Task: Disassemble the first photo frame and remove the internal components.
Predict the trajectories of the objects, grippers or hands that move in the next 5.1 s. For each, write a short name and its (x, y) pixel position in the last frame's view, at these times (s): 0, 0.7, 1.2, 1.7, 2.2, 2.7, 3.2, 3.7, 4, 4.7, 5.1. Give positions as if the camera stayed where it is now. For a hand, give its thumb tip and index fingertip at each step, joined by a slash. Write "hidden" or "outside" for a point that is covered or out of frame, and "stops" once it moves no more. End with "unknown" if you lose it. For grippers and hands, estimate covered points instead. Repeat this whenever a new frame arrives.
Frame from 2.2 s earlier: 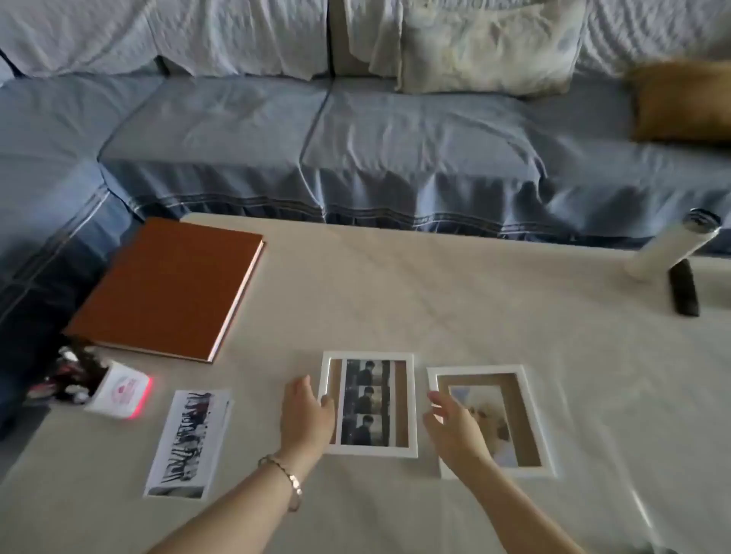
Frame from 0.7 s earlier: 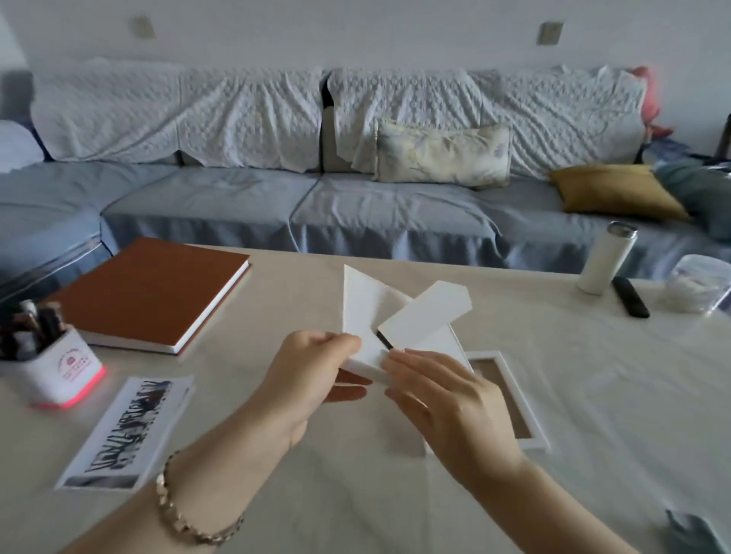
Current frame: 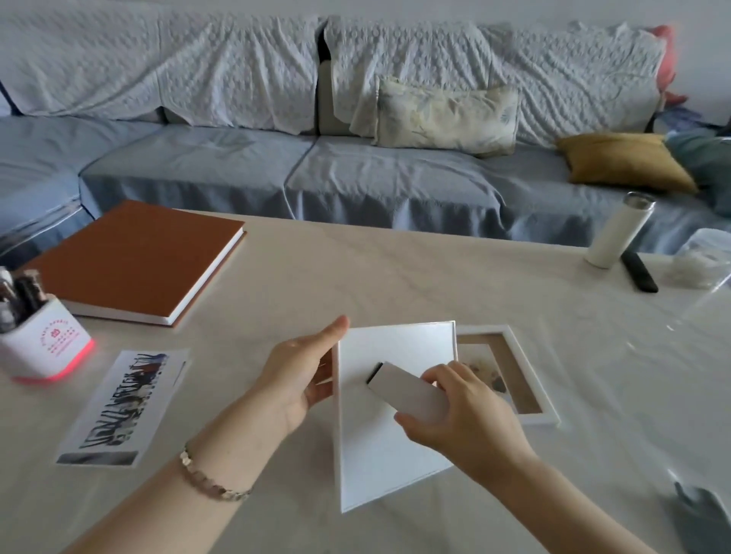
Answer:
white photo frame: (396, 409) (405, 477) (407, 475) (407, 468) (397, 449) (406, 439) (408, 442) (358, 464) (357, 463) (378, 460) (379, 459)
backing board with stand: (397, 408) (405, 475) (407, 473) (407, 467) (398, 446) (406, 436) (409, 440) (358, 464) (356, 463) (377, 458) (379, 458)
left hand: (353, 318)/(355, 336) (345, 378)/(352, 393) (350, 373)/(355, 395) (347, 427)/(358, 441) (340, 417)/(352, 434) (334, 463)/(351, 462) (336, 473)/(353, 469) (287, 464)/(291, 448) (299, 447)/(300, 438) (313, 461)/(331, 443) (313, 432)/(321, 427)
right hand: (393, 410)/(415, 376) (385, 469)/(413, 454) (396, 478)/(415, 459) (387, 461)/(412, 446) (382, 437)/(405, 425) (393, 420)/(414, 417) (395, 429)/(414, 423) (334, 457)/(357, 441) (333, 453)/(363, 437) (356, 447)/(384, 417) (312, 544)/(357, 453)

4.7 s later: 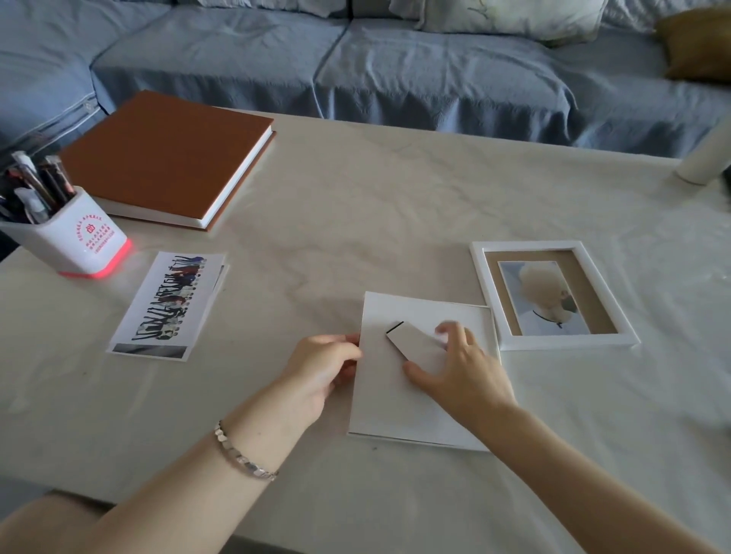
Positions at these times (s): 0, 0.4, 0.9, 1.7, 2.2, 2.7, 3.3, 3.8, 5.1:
backing board with stand: (427, 369) (429, 368) (431, 368) (448, 344) (479, 341) (514, 291) (469, 271) (419, 223) (411, 241)
three-panel portrait photo: hidden hidden hidden (431, 376) (431, 376) (431, 376) (431, 376) (431, 376) (452, 332)
left hand: (360, 366)/(380, 351) (360, 339)/(368, 335) (344, 368)/(374, 333) (388, 394)/(389, 344) (411, 399)/(386, 348) (417, 410)/(418, 342) (419, 316)/(421, 296) (356, 241)/(344, 226) (425, 348)/(403, 309)
right hand: (405, 357)/(433, 330) (364, 440)/(404, 363) (364, 431)/(407, 345) (423, 410)/(440, 320) (476, 428)/(484, 331) (539, 367)/(530, 304) (534, 282)/(533, 267) (468, 259)/(467, 254) (480, 324)/(476, 322)

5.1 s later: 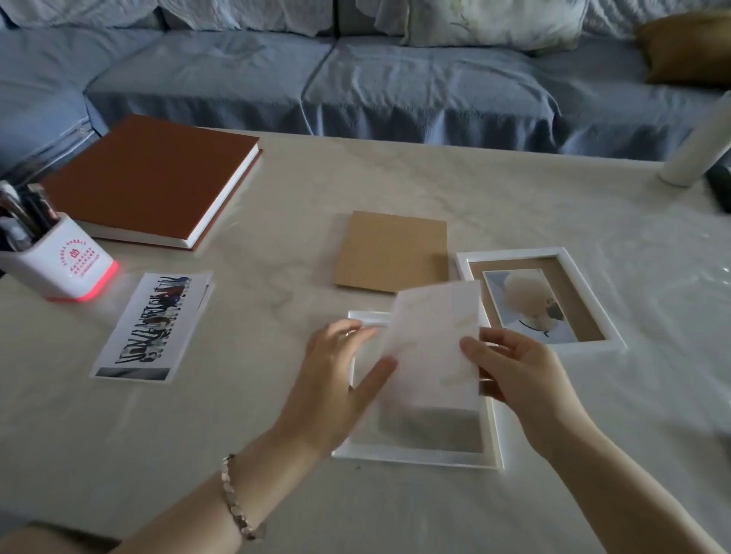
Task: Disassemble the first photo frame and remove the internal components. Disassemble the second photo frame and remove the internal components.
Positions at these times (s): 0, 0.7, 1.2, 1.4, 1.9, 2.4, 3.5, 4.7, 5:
white photo frame: (418, 388) (418, 388) (413, 387) (412, 388) (416, 363) (416, 286) (409, 289) stops
three-panel portrait photo: (429, 346) (256, 312) (273, 310) stops
white photo frame: (537, 300) (537, 300) (537, 300) (537, 300) (550, 322) (597, 334) (508, 342) (513, 397) (474, 398)
backing board with stand: (568, 299) (568, 299) (568, 299) (568, 299) (578, 313) (626, 337) (554, 344) (506, 396) (470, 397)
blond person portrait photo: (529, 306) (529, 306) (529, 306) (529, 306) (542, 323) (590, 333) (496, 345) hidden hidden
left hand: (401, 364)/(382, 324) (264, 329)/(258, 343) (353, 353)/(347, 349) (343, 358)/(339, 363) (342, 334)/(339, 342) (351, 260)/(348, 269) (415, 345)/(433, 341) (434, 319)/(449, 337) (405, 312)/(411, 335)
right hand: (457, 337)/(453, 336) (429, 363)/(416, 355) (549, 377)/(533, 357) (563, 391)/(553, 363) (549, 373)/(555, 360) (589, 394)/(597, 375) (599, 350)/(547, 357) (547, 339)/(570, 315) (529, 375)/(526, 367)

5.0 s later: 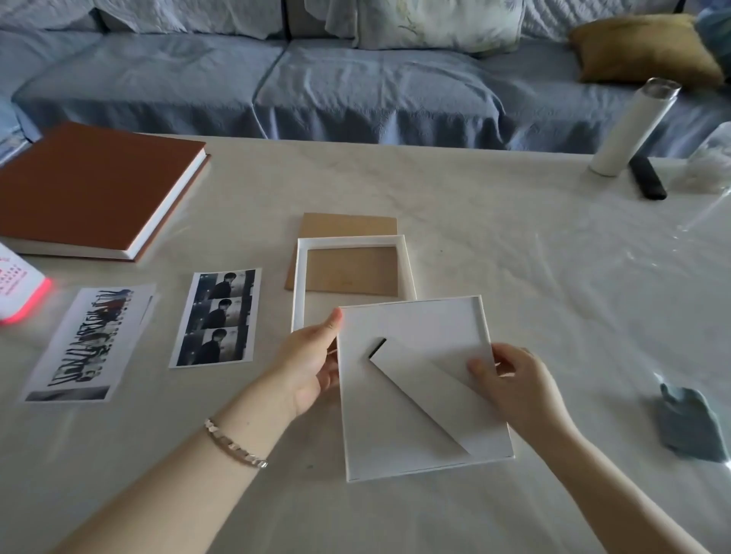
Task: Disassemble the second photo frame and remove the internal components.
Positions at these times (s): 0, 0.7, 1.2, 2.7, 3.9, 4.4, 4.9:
white photo frame: (419, 386) (441, 394) (447, 407) (475, 395) (460, 421) stops
backing board with stand: (419, 386) (441, 394) (447, 407) (476, 387) (460, 421) (472, 417) (465, 412)
left hand: (349, 308)/(356, 330) (361, 300)/(394, 321) (372, 312)/(393, 330) (411, 388)/(422, 383) (391, 428)/(390, 357) (398, 435)/(403, 364) (404, 382)/(414, 357)
right hand: (471, 360)/(469, 352) (406, 367)/(421, 332) (410, 377)/(419, 348) (458, 359)/(473, 334) (430, 403)/(436, 367) (445, 393)/(452, 362) (413, 503)/(433, 360)

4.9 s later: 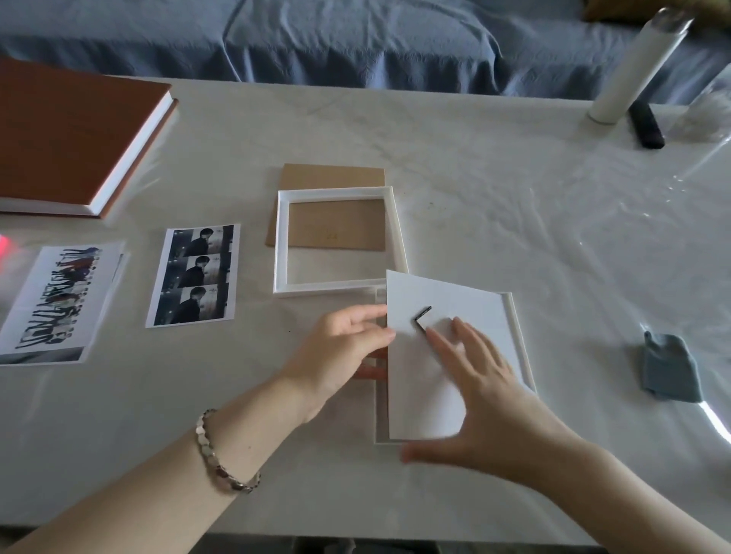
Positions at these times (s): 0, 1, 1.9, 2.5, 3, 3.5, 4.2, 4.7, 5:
backing board with stand: (453, 360) (597, 321) (562, 222) (487, 224) (481, 222) stops
blond person portrait photo: hidden (465, 373) (465, 373) (465, 373) (465, 373) (460, 381) (383, 313) (169, 254) (193, 280)
left hand: (391, 334)/(402, 309) (413, 405)/(413, 339) (424, 416)/(421, 336) (420, 404)/(421, 332) (419, 405)/(420, 333) (420, 407)/(420, 330) (364, 331)/(365, 337) (188, 285)/(180, 271) (304, 300)/(294, 268)
right hand: (400, 449)/(422, 312) (596, 356)/(601, 380) (603, 228)/(595, 250) (503, 260)/(506, 251) (458, 353)/(475, 319) (424, 376)/(487, 319) (412, 297)/(419, 256) (349, 338)/(337, 319) (428, 333)/(418, 318)

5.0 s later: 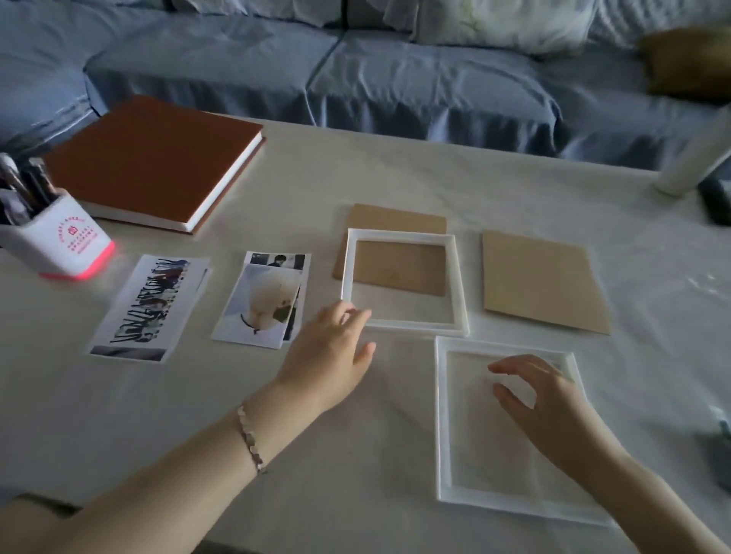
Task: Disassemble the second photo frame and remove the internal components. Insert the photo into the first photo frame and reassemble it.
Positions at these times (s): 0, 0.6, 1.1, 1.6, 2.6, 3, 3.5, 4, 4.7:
group photo on white background: (150, 303) (150, 303) (150, 303) (157, 299) (408, 360) (443, 374) (551, 424) (576, 356) (537, 428)
dark black-and-white photo: (127, 353) (127, 353) (127, 353) (159, 354) (394, 440) (383, 399) (328, 402) stops
left hand: (370, 337)/(362, 304) (486, 506)/(471, 381) (405, 411)/(392, 355) (175, 326)/(120, 310) (384, 378)/(368, 355) (389, 418)/(364, 372) (334, 387)/(320, 341) (537, 378)/(537, 382) (483, 450)/(472, 384)
right hand: (488, 387)/(478, 370) (492, 427)/(502, 391) (459, 404)/(458, 373) (318, 374)/(310, 350) (441, 370)/(459, 355) (484, 379)/(489, 375) (595, 396)/(589, 378) (715, 391)/(619, 351) (570, 386)/(551, 379)

